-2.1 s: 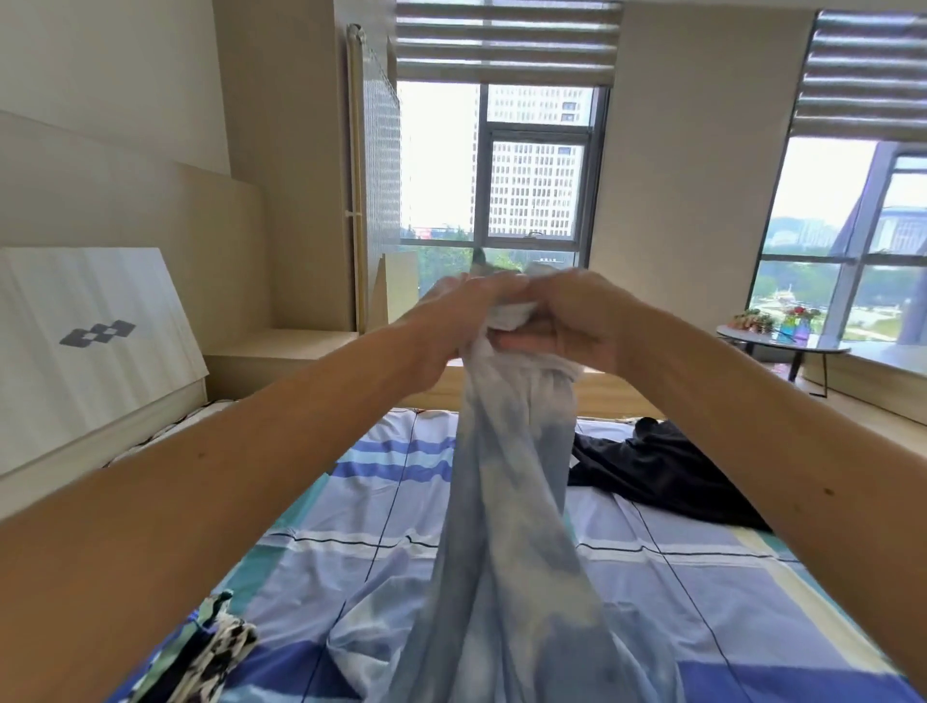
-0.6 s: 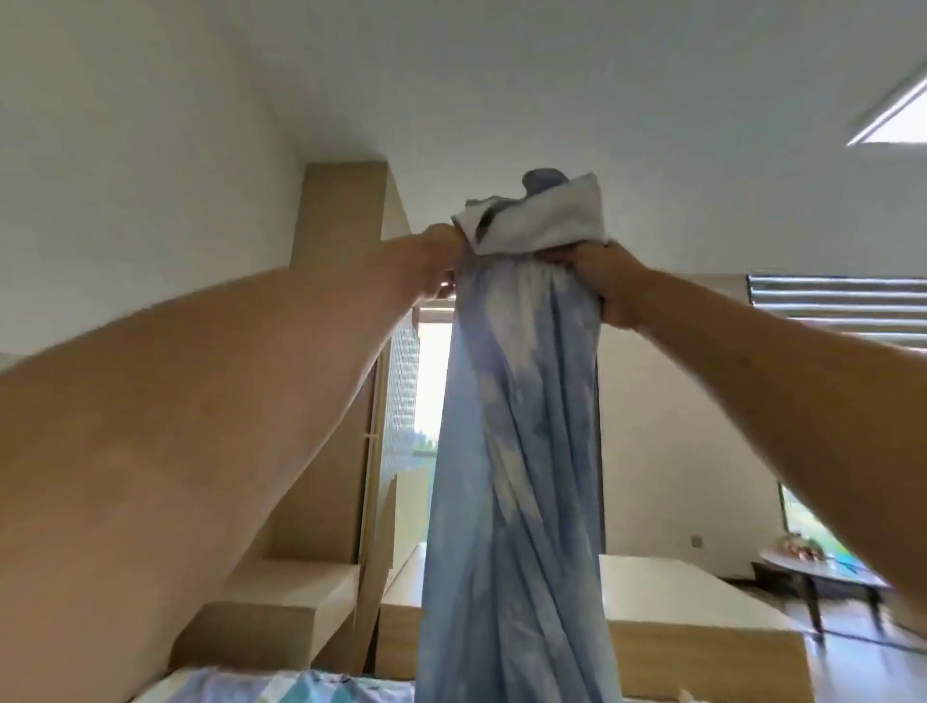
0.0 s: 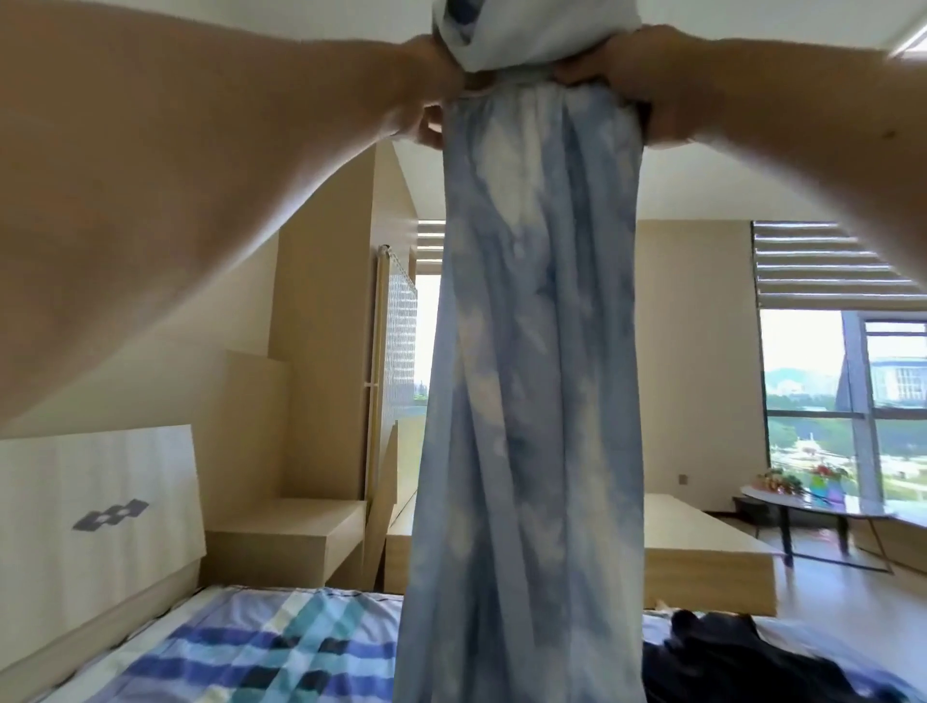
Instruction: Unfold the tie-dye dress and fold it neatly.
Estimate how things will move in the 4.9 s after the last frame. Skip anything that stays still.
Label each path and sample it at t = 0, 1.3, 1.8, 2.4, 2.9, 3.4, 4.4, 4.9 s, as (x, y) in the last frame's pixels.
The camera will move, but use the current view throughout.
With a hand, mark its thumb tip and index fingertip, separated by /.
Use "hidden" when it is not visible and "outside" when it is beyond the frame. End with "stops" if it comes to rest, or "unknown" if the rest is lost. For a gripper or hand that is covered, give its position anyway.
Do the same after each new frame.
blue-grey tie-dye dress: (529, 406) (487, 366) (493, 611) outside outside outside outside outside
right hand: (544, 73)/(554, 73) (532, 171)/(531, 148) unknown

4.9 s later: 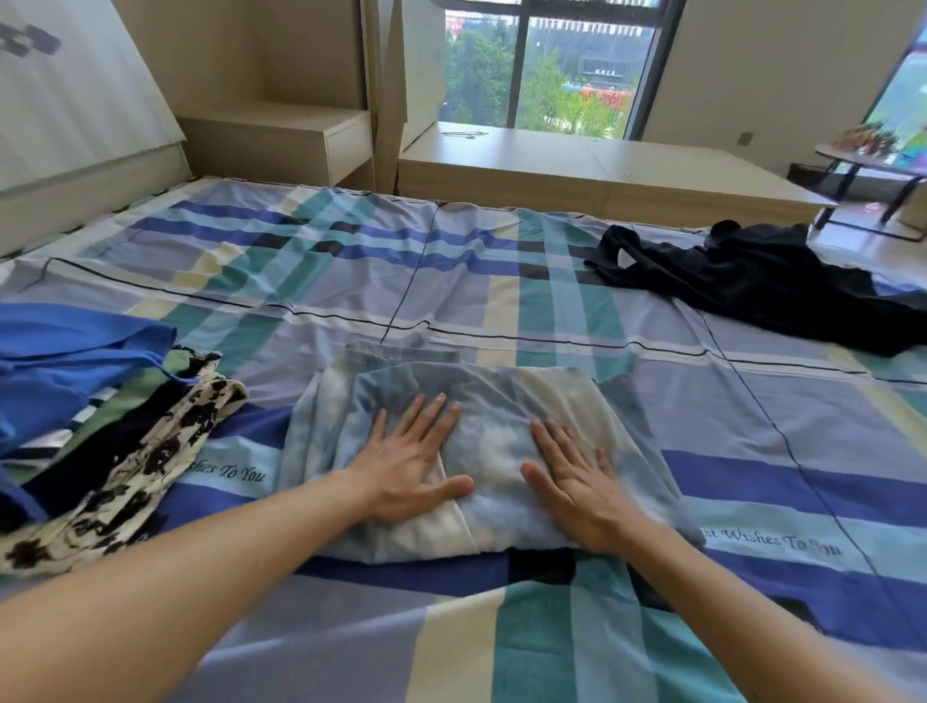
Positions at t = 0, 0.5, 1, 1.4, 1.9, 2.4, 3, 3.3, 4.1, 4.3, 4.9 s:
blue-grey tie-dye dress: (485, 457) (490, 458) (467, 434) (435, 455) (424, 452) (421, 462) (408, 459) (413, 459) (317, 270) (71, 153) outside
left hand: (472, 480)/(456, 402) (448, 453)/(463, 393) (526, 501)/(528, 448) (374, 325)/(412, 361) (396, 379)/(415, 353) (424, 501)/(420, 391) (374, 440)/(323, 384) (351, 433)/(317, 444) (186, 239)/(124, 208) outside outside
right hand: (534, 465)/(535, 415) (589, 464)/(652, 410) (590, 454)/(602, 446) (441, 363)/(445, 347) (330, 491)/(323, 467) (401, 392)/(408, 357) (440, 431)/(481, 384) (433, 410)/(476, 426) (269, 240)/(297, 217) (29, 95)/(46, 89) outside

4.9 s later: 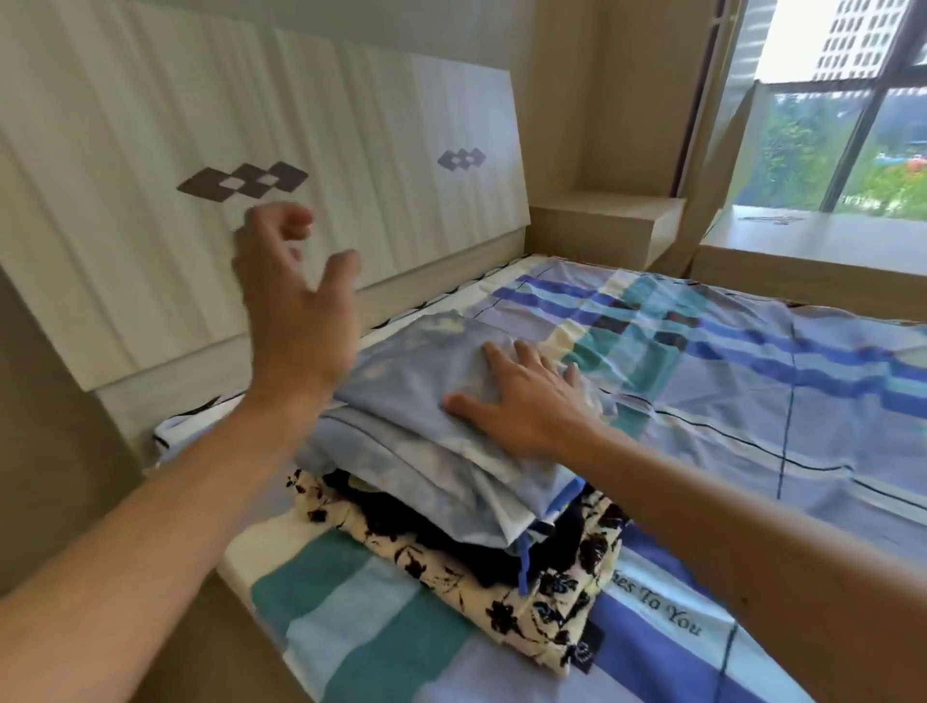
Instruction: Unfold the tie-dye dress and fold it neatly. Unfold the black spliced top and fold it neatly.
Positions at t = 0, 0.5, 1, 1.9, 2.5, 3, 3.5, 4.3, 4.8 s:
blue-grey tie-dye dress: (442, 413) (455, 452) (448, 467) (680, 437) stops
left hand: (348, 246)/(310, 218) (465, 393)/(461, 346) (472, 424)/(463, 363) (541, 356)/(532, 334) outside outside outside outside outside
right hand: (447, 391)/(484, 336) (456, 418)/(509, 354) (458, 460)/(518, 380) (571, 391)/(602, 336) outside outside outside outside outside

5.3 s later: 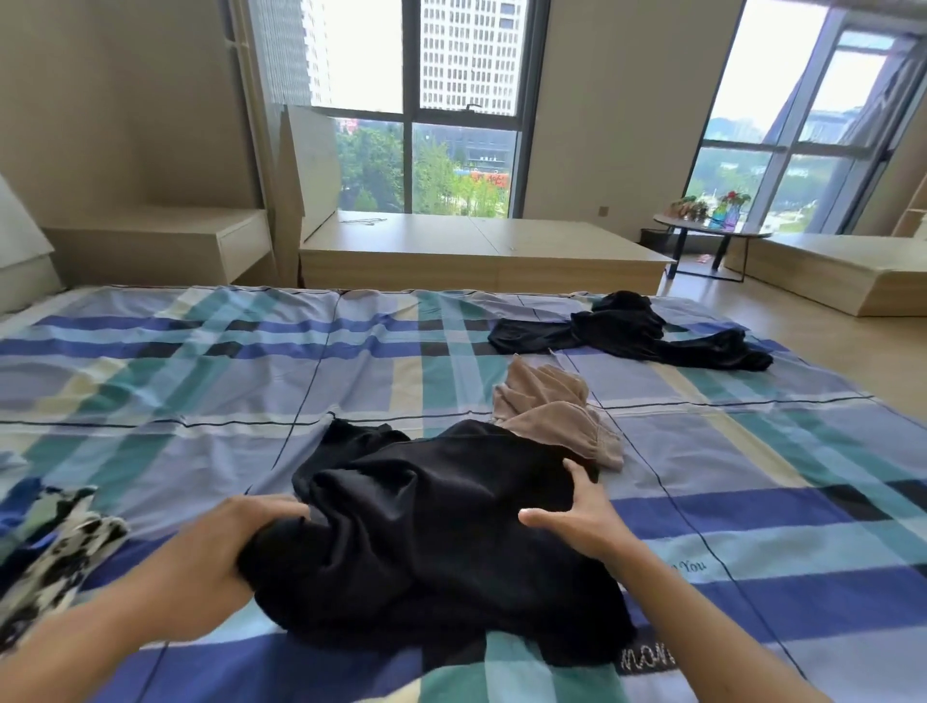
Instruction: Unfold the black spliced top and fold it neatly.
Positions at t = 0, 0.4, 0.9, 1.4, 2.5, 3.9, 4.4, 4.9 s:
black top with beige collar and sleeves: (456, 529) (418, 561) (415, 572) (391, 567) (431, 591) (344, 618) (366, 620) (411, 615)
left hand: (273, 564)/(306, 546) (391, 533)/(374, 474) (362, 596)/(398, 508) (220, 467)/(245, 440) (430, 449)/(406, 418) (395, 465)/(382, 439) (434, 536)/(437, 529) (403, 493)/(404, 444)
right hand: (518, 520)/(563, 463) (441, 594)/(424, 523) (486, 537)/(492, 444) (557, 613)/(528, 597) (497, 513)/(464, 467) (546, 450)/(523, 421) (529, 461)/(523, 426) (526, 493)/(542, 475)

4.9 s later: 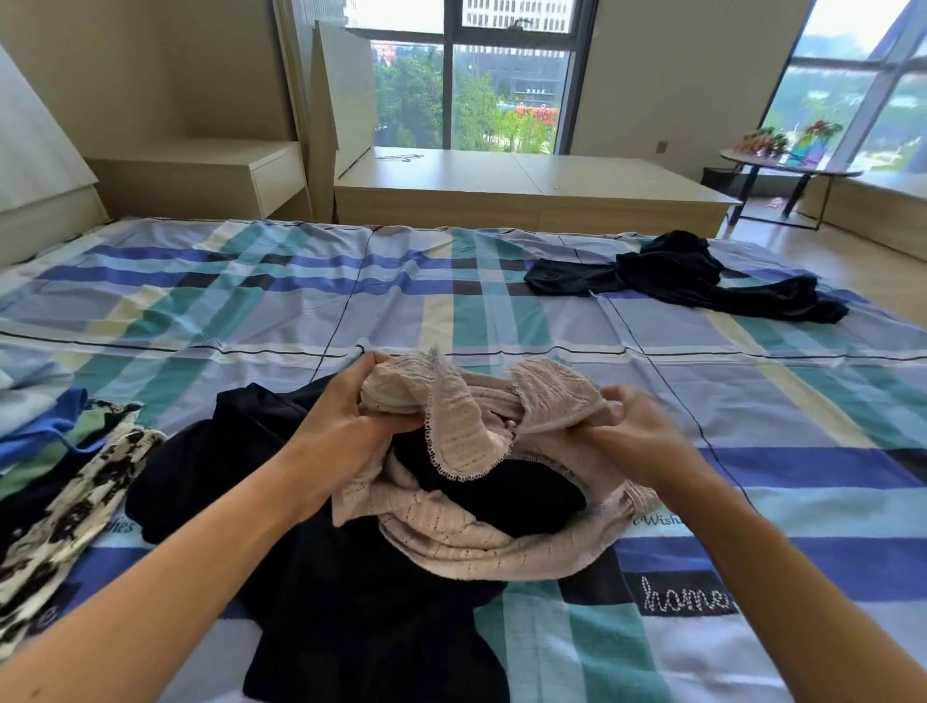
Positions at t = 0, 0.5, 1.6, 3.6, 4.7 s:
black top with beige collar and sleeves: (391, 522) (395, 532) (383, 274) (438, 386) (401, 448)
left hand: (423, 420)/(425, 371) (350, 353)/(315, 385) (277, 13)/(269, 38) (276, 253)/(310, 228) (315, 527)/(296, 484)
right hand: (554, 431)/(572, 414) (518, 448)/(512, 385) outside (589, 247)/(554, 213) (492, 541)/(508, 477)

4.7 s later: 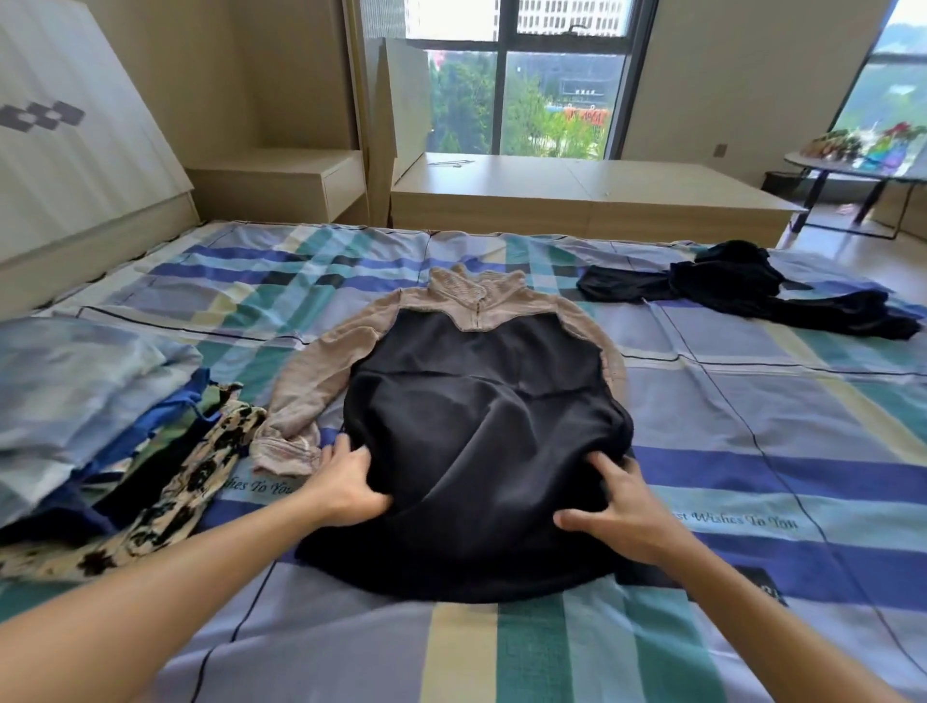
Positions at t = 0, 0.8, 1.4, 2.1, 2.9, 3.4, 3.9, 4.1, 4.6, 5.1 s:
black top with beige collar and sleeves: (471, 435) (478, 444) (467, 444) (503, 433) (491, 463) (494, 478) (481, 500) (473, 497) (481, 454) (491, 447)
left hand: (396, 498)/(376, 461) (409, 443)/(406, 436) (414, 488)/(384, 509) (361, 414)/(340, 450) (404, 433)/(404, 450) (274, 385)/(265, 397) (322, 552)/(363, 487) (334, 549)/(334, 495) (568, 406)/(558, 372) (572, 436)/(558, 398)
right hand: (554, 521)/(567, 468) (579, 427)/(575, 426) (546, 524)/(552, 447) (671, 396)/(641, 401) (690, 533)/(636, 471) (720, 467)/(724, 430) (578, 589)/(566, 498) (564, 571)/(548, 548) (611, 438)/(630, 454) (671, 396)/(677, 399)

